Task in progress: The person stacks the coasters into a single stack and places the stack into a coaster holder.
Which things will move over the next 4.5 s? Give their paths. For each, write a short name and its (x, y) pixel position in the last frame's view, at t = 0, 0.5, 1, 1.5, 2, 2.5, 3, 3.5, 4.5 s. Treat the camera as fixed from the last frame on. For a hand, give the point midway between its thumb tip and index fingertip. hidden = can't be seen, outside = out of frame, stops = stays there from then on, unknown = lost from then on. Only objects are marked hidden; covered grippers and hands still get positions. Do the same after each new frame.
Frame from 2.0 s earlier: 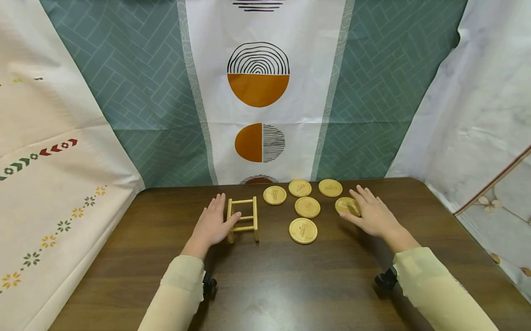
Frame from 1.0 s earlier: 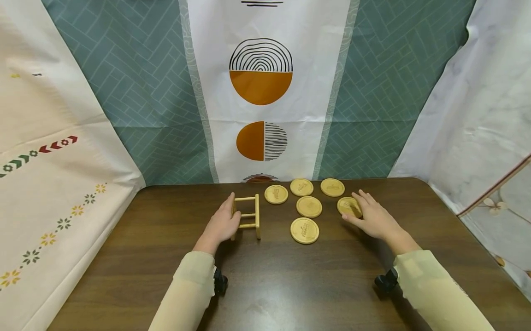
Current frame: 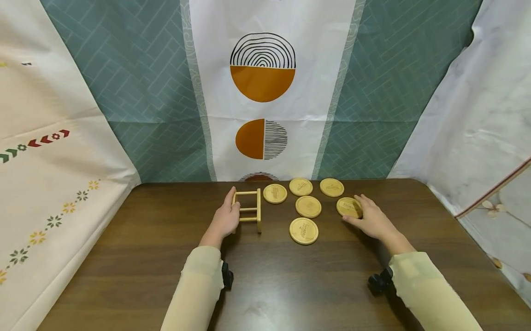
round wooden coaster: (349, 208) (349, 208) (348, 208) (348, 209) (345, 209) (343, 208) (339, 207) (335, 207) hidden

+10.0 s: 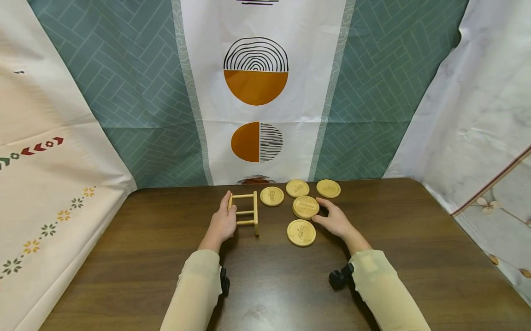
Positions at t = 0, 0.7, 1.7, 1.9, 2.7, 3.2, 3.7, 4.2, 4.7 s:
right hand: (313, 207) (314, 208) (314, 214) (313, 217) (304, 228) (300, 232) stops

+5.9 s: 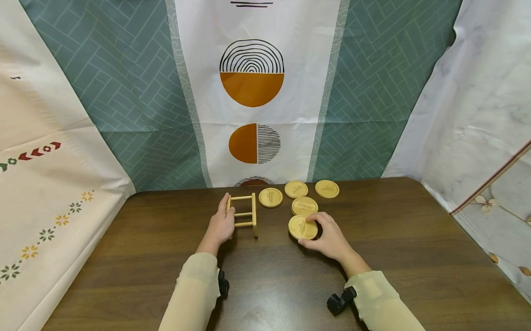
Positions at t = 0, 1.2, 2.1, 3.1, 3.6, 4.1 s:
round wooden coaster: (303, 227) (305, 225) (306, 224) (308, 220) (308, 218) (309, 216)
right hand: (301, 232) (302, 230) (304, 229) (305, 225) (305, 222) (306, 219)

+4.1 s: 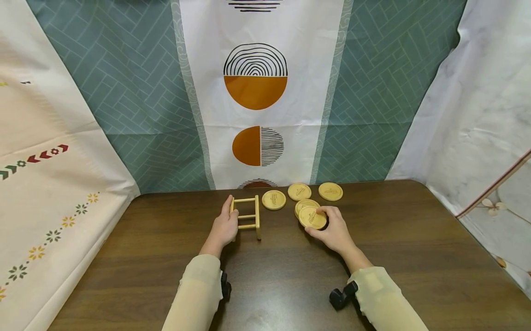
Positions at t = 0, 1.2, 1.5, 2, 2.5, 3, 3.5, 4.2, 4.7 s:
round wooden coaster: (313, 218) (313, 210) (312, 208) (310, 208) stops
right hand: (310, 221) (311, 212) (310, 211) stops

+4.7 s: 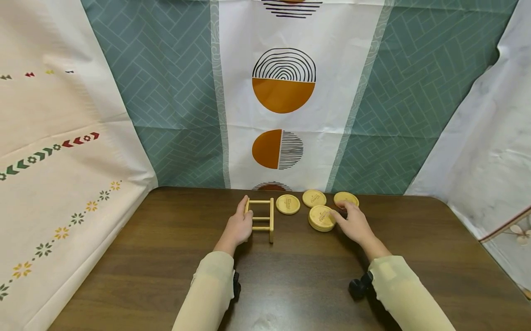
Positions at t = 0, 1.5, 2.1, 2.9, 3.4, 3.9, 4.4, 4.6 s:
round wooden coaster: (346, 201) (346, 214) stops
right hand: (332, 207) (347, 216) (345, 215) (348, 219) stops

